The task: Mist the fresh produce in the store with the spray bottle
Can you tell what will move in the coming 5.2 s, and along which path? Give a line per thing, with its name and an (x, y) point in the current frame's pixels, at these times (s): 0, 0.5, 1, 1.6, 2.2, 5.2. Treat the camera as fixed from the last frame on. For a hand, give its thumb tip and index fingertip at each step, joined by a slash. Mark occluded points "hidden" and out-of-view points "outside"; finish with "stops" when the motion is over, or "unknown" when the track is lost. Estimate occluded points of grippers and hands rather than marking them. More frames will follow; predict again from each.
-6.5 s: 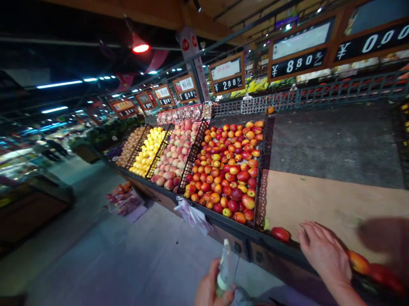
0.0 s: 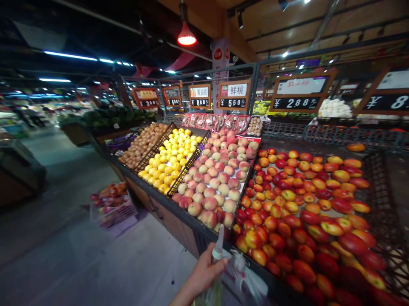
translucent yellow-green spray bottle: (212, 285) (158, 241) (193, 242) (184, 216) (190, 198) (149, 272)
left hand: (228, 260)/(226, 250) (172, 216)/(172, 216) (212, 223)/(215, 222) (198, 195)/(200, 194) (200, 176)/(202, 176) (155, 256)/(154, 259)

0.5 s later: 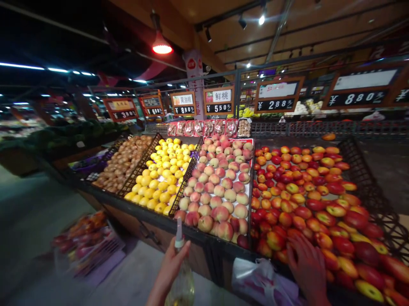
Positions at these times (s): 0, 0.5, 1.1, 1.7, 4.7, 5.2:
translucent yellow-green spray bottle: (181, 277) (227, 265) (206, 236) (205, 214) outside outside
left hand: (190, 241)/(188, 240) (243, 236)/(241, 233) (215, 207)/(214, 205) (212, 186)/(210, 185) (185, 300)/(180, 303) (134, 300)/(134, 298)
right hand: (290, 247)/(290, 239) (288, 242)/(289, 236) (287, 244)/(287, 235) (288, 244)/(287, 235) (287, 248)/(284, 237) (209, 259)/(205, 251)

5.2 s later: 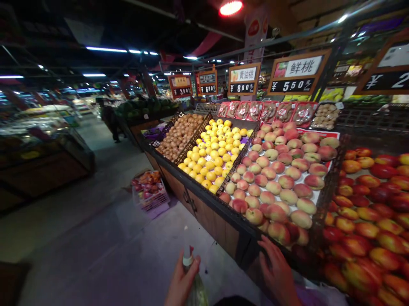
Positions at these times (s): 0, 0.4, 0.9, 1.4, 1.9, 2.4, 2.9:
translucent yellow-green spray bottle: (193, 285) (183, 247) (175, 217) (180, 185) (181, 168) (188, 165) (187, 153)
right hand: (262, 252)/(258, 243) (216, 193)/(217, 188) (217, 187)/(220, 186) (220, 189)/(219, 190) (221, 191)/(221, 192) stops

